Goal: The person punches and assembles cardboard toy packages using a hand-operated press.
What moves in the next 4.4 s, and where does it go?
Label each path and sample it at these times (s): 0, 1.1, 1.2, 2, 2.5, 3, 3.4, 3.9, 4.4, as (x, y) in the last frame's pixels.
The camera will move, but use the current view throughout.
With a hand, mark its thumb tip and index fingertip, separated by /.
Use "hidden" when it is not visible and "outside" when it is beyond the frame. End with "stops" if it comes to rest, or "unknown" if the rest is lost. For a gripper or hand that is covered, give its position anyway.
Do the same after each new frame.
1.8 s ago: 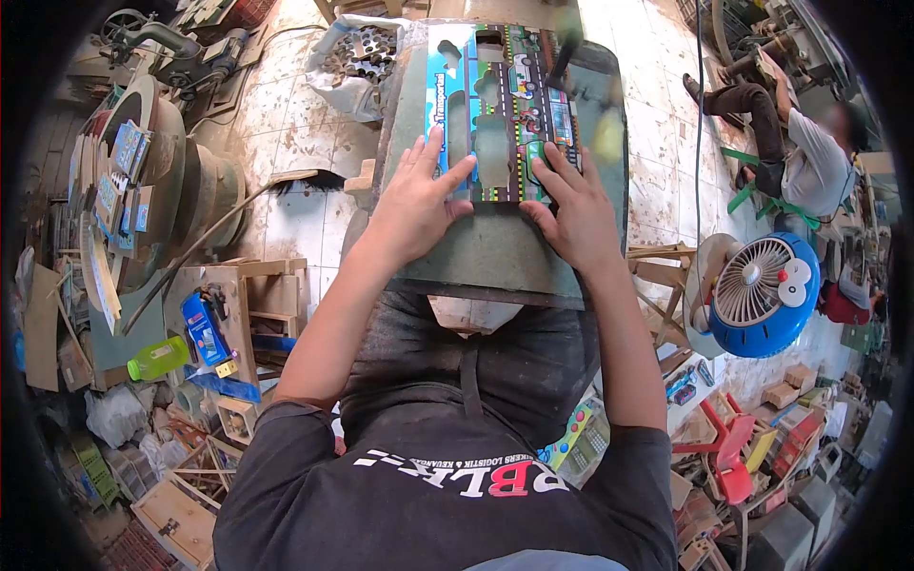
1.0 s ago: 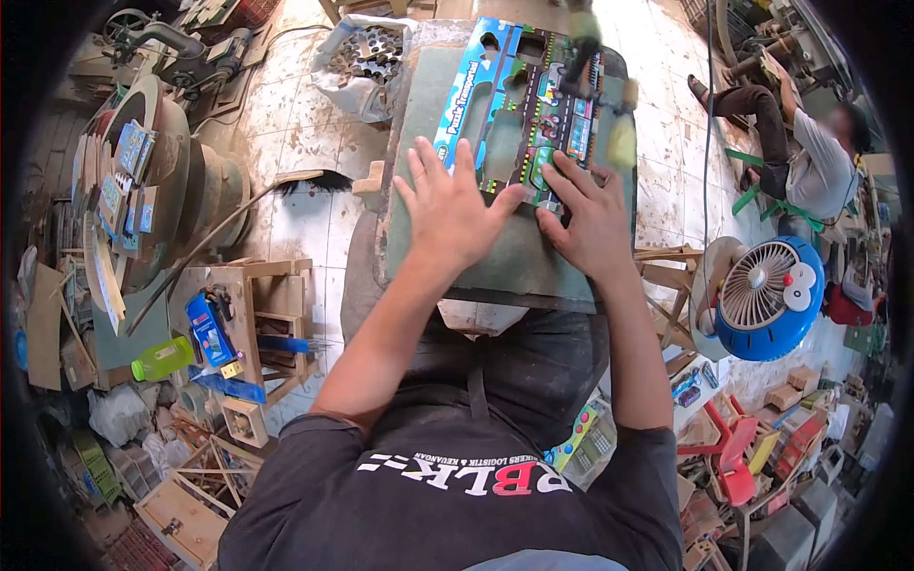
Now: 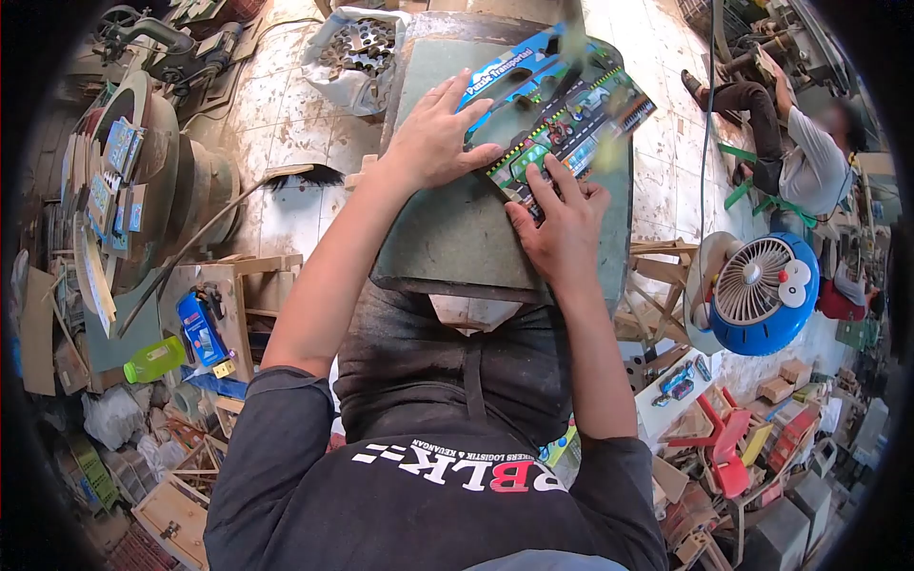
colorful transport puzzle board: (554, 108) (550, 106) (557, 110) (531, 94) (509, 88) (508, 85) (515, 83) (551, 96) (553, 92)
green car puzzle piece: (530, 158) (536, 153) (532, 153) (533, 143) (533, 137) (533, 134) (536, 132) (541, 138) (541, 141)
left hand: (499, 152)/(488, 101) (497, 144)/(484, 89) (497, 142)/(490, 87) (495, 153)/(470, 100) (500, 156)/(451, 111) unknown
right hand: (516, 209)/(532, 170) (525, 204)/(537, 169) (517, 204)/(532, 169) (538, 195)/(538, 158) (551, 182)/(543, 148) (553, 176)/(543, 142) (549, 176)/(545, 145) (568, 205)/(549, 160) (559, 205)/(541, 157)

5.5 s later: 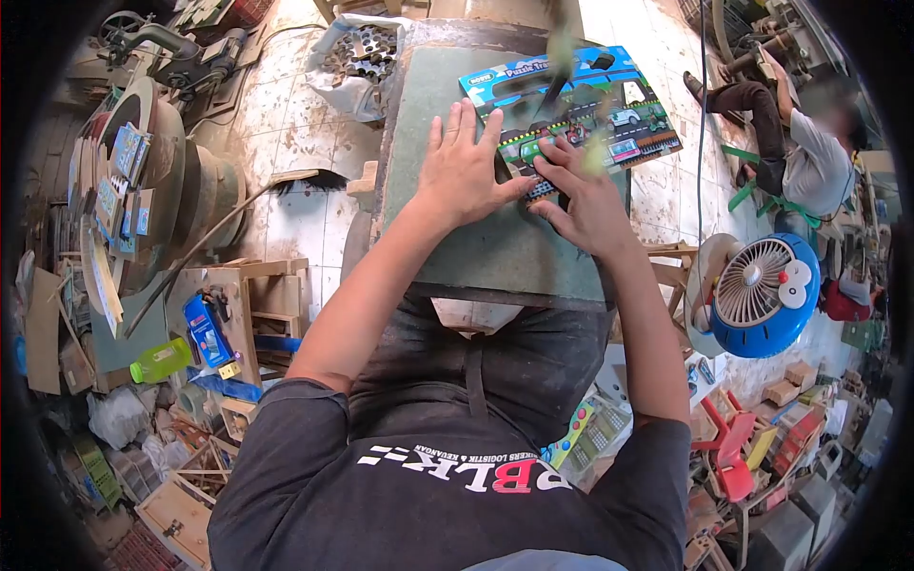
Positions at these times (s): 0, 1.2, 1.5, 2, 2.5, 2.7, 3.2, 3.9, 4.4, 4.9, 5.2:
colorful transport puzzle board: (568, 114) (582, 120) (582, 119) (586, 124) (591, 124) (597, 128) (590, 122) (605, 102) (621, 103) (599, 149) (608, 156)
green car puzzle piece: (536, 148) (534, 146) (534, 145) (535, 145) (536, 140) (540, 143) (540, 144) (534, 146) (570, 216) (600, 288) (619, 332)
left hand: (531, 183)/(493, 108) (525, 176)/(514, 113) (522, 174)/(514, 113) (524, 174)/(514, 112) (520, 170)/(511, 105) (506, 186)/(496, 145) (551, 194)/(553, 168) (560, 172)/(563, 157) (554, 183)/(561, 159) (547, 204)/(551, 184) (543, 222)/(547, 198)
right hand: (535, 207)/(538, 162) (523, 201)/(536, 156) (523, 200)/(537, 158) (523, 199)/(536, 157) (524, 194)/(536, 156) (527, 198)/(538, 156) (671, 182)/(679, 186) (656, 148)/(650, 134) (552, 184)/(548, 152) (601, 313)/(627, 275) (616, 354)/(652, 330)

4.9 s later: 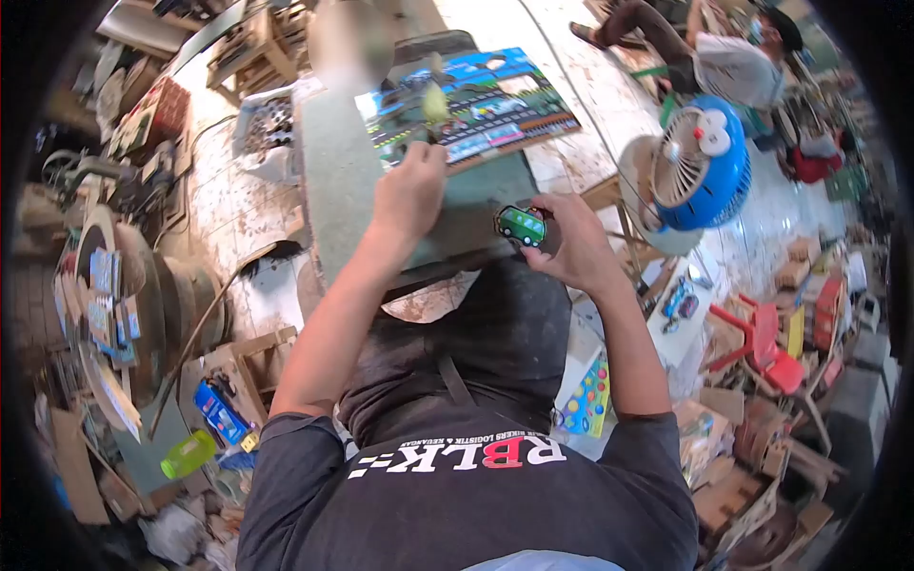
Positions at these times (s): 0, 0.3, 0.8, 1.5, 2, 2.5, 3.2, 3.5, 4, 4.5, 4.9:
colorful transport puzzle board: (466, 111) (475, 113) (485, 121) (470, 108) (451, 161) (451, 194) (451, 205) (447, 204) (445, 185) stops
green car puzzle piece: (521, 226) (555, 255) (665, 300) (676, 339) stops
left hand: (443, 177)/(439, 159) (446, 192)/(441, 171) (438, 188)/(435, 168) (421, 170)/(415, 141) (367, 201)/(380, 173) (408, 176)/(368, 141) (393, 158)/(373, 125) (395, 191)/(381, 126) (395, 173)/(383, 112) stops
right hand: (531, 247)/(534, 201) (562, 277)/(579, 236) (655, 305)/(678, 298) (687, 351)/(686, 361) (569, 229)/(580, 222) (489, 228)/(514, 187) (473, 314)/(468, 228) (472, 312)/(465, 225) (467, 292)/(459, 207) stops

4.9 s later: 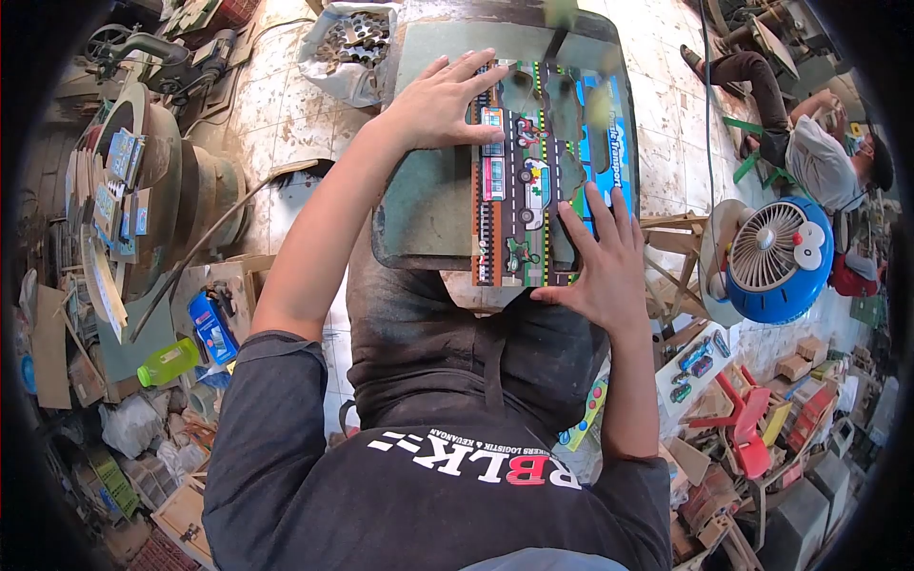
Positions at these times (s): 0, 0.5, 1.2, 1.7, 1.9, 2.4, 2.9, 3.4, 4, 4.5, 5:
colorful transport puzzle board: (551, 174) (556, 174) (568, 135) (563, 120) (572, 133) (571, 133) (572, 130) (561, 146) (556, 162) (555, 160) (541, 171)
left hand: (500, 138)/(505, 64) (502, 134)/(500, 63) (516, 156)/(458, 83) (523, 162)/(449, 94) (504, 159)/(463, 78) (499, 159)/(468, 77) (504, 152)/(456, 71) (536, 176)/(466, 106) (512, 176)/(471, 93) (517, 281)/(508, 185) (452, 267)/(478, 170)
right hand: (535, 293)/(562, 203) (493, 265)/(554, 202) (570, 232)/(576, 169) (594, 221)/(587, 165) (567, 234)/(573, 180) (555, 230)/(569, 178) (561, 227)/(570, 174) (565, 137)/(561, 105) (553, 151)/(557, 118) (549, 155)/(552, 121) (534, 162)/(550, 127)

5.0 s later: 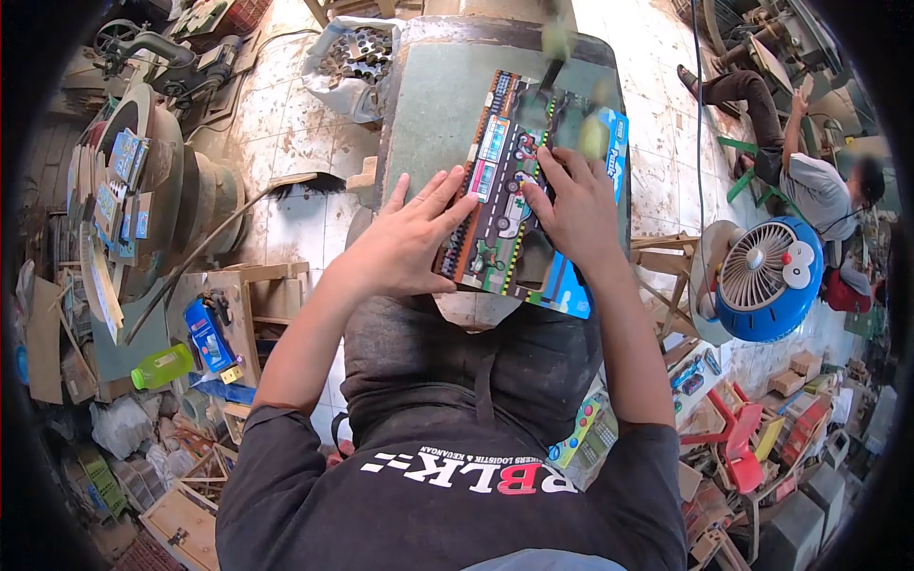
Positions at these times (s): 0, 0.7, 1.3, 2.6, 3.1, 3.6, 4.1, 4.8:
colorful transport puzzle board: (534, 194) (548, 176) (534, 188) (546, 179) (533, 184) (531, 183) (525, 190) (501, 177)
left hand: (446, 286)/(473, 192) (517, 295)/(497, 206) (444, 280)/(467, 183) (468, 277)/(478, 184) (425, 259)/(460, 177) (493, 227)/(469, 160) (472, 211)/(463, 148) (441, 168)/(467, 120)
right hand: (528, 185)/(544, 151) (544, 173)/(543, 134) (525, 178)/(539, 142) (541, 170)/(545, 133) (541, 187)/(545, 142) (533, 187)/(543, 142) (539, 180)/(546, 141) (521, 182)/(538, 146)

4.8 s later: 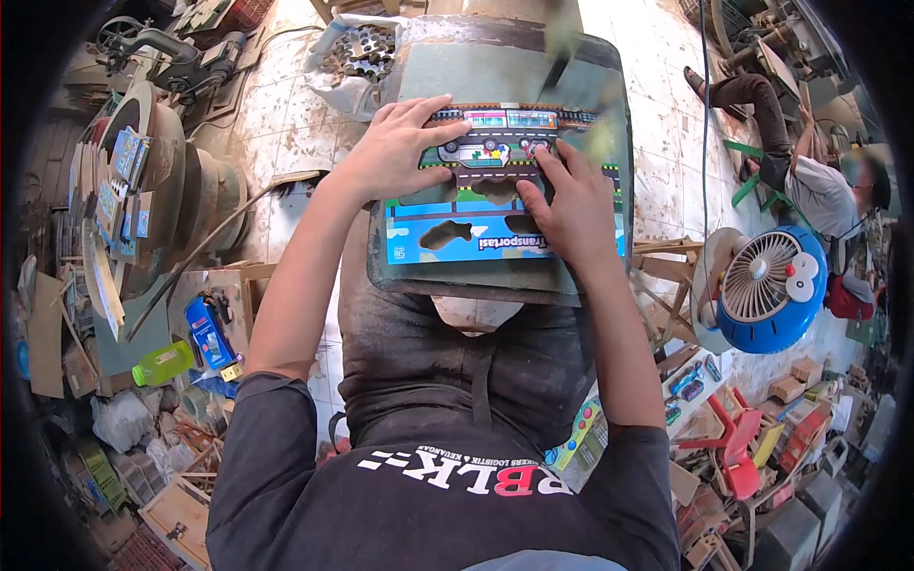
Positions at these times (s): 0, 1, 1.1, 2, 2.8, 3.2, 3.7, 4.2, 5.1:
colorful transport puzzle board: (503, 181) (498, 173) (494, 175) (479, 151) (497, 170) (496, 169) (492, 156) (477, 151) (479, 144)
left hand: (441, 172)/(469, 123) (466, 246)/(426, 184) (477, 259)/(425, 193) (449, 156)/(453, 98) (442, 242)/(443, 167) (469, 255)/(452, 182) (422, 216)/(437, 144) (472, 252)/(451, 185) (465, 271)/(476, 205)
right hand: (522, 187)/(541, 151) (542, 171)/(545, 138) (549, 176)/(549, 142) (516, 183)/(536, 162) (547, 165)/(541, 139) (554, 156)/(537, 134) (545, 168)/(544, 141) (526, 187)/(538, 156) (528, 189)/(543, 157)

